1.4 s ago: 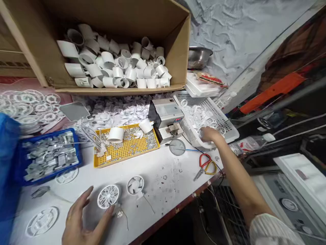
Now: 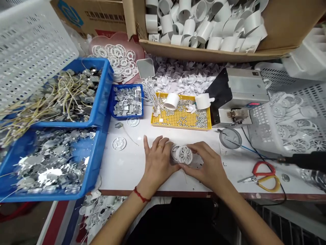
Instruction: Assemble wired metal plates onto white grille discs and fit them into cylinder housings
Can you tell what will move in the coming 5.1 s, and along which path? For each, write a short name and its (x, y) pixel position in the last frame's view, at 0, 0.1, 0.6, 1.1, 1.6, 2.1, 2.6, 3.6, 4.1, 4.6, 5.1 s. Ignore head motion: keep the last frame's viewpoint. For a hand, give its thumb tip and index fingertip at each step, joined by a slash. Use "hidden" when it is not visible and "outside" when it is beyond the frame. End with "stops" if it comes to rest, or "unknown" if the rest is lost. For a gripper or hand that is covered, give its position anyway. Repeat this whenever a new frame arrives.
white cylinder housing with wire: (175, 153) (176, 154) (168, 152) (160, 150) (159, 162) (165, 173) (165, 173) (164, 167) (164, 167) (166, 171) (164, 173)
white cylinder housing with wire: (185, 155) (185, 155) (181, 154) (180, 154) (191, 153) (177, 162) stops
wired metal plate: hidden hidden hidden hidden hidden hidden hidden (170, 167) (168, 166) (166, 169) (164, 172)
left hand: (179, 160)/(172, 145) (178, 158)/(175, 147) (177, 158)/(175, 148) (174, 159)/(169, 141) (165, 170)/(161, 152) (64, 163)/(63, 155) (79, 163)/(76, 148) (168, 181)/(159, 151) (170, 173)/(162, 152) (173, 182)/(167, 158) (84, 172)/(86, 165)
right hand: (184, 162)/(188, 148) (181, 159)/(185, 146) (178, 159)/(181, 145) (179, 163)/(184, 142) (190, 158)/(188, 149) (205, 182)/(201, 163) (180, 193)/(175, 179) (171, 170)/(171, 164) (169, 166)/(170, 163) (166, 172)/(171, 168) (164, 178)/(169, 169)

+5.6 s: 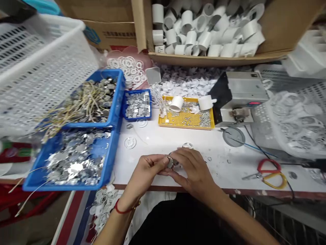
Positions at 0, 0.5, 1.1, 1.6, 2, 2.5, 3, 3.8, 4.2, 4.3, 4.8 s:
white cylinder housing with wire: (171, 163) (180, 155) (183, 154) hidden hidden hidden hidden hidden (185, 155) (185, 156) hidden
white cylinder housing with wire: (187, 146) (189, 146) (189, 147) (193, 146) (192, 146) (193, 146) (193, 145) (193, 146) (194, 149) stops
thin blue brush: (252, 147) (252, 147) (252, 147) (248, 140) (249, 140) (262, 146) (256, 146) (255, 144) (247, 154) (234, 156) (220, 154)
wired metal plate: (170, 161) (189, 145) (189, 147) (193, 146) (193, 145) (193, 145) (193, 144) (193, 145) (194, 149) stops
left hand: (173, 159)/(174, 160) (187, 159)/(186, 136) (187, 152)/(187, 143) (192, 152)/(190, 147) (191, 152)/(190, 148) (192, 151)/(190, 147) (192, 151)/(191, 147) (191, 152)/(190, 147) (193, 154)/(189, 143) stops
right hand: (170, 170)/(169, 156) (191, 151)/(194, 149) (186, 148)/(188, 148) (256, 150)/(259, 140) (258, 145)/(256, 142) (266, 150)/(260, 147) (267, 149)/(255, 150) (271, 148)/(257, 147) (263, 155)/(249, 154) (246, 155)/(235, 157) (221, 152)/(214, 155)

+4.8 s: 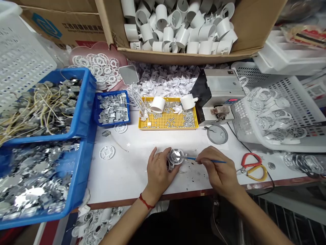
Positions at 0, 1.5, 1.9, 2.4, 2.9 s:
thin blue brush: (203, 160) (215, 164) (193, 178) (178, 181) (172, 179)
left hand: (179, 161)/(171, 149) (181, 164)/(170, 150) (167, 171)/(161, 159) stops
right hand: (203, 158)/(196, 163) (222, 165)/(214, 167) (196, 174)/(189, 175) (177, 178)/(175, 183) (174, 179)/(177, 186)

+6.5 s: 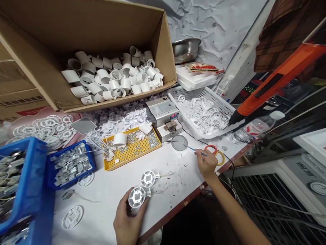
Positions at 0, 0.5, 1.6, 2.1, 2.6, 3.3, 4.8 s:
white cylinder housing with wire: (137, 198) (137, 197) (132, 215) stops
thin blue brush: (195, 150) (194, 147) (192, 162) stops
wired metal plate: (137, 197) (138, 196) (131, 215) stops
white grille disc: hidden hidden hidden hidden hidden (50, 185) (113, 238)
left hand: (145, 198)/(132, 190) (146, 199)/(133, 190) (47, 148)/(50, 143) (79, 142)/(69, 139) (73, 139)/(64, 138) (65, 194)/(67, 187) (121, 235)/(105, 223)
right hand: (197, 150)/(194, 152) (202, 146)/(196, 149) (154, 204)/(154, 198) unknown

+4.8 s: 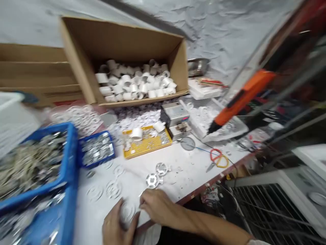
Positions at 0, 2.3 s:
white grille disc: (127, 212) (131, 221)
left hand: (134, 211)/(121, 199) (133, 224)/(123, 219)
right hand: (140, 209)/(141, 208) (128, 206)/(128, 199)

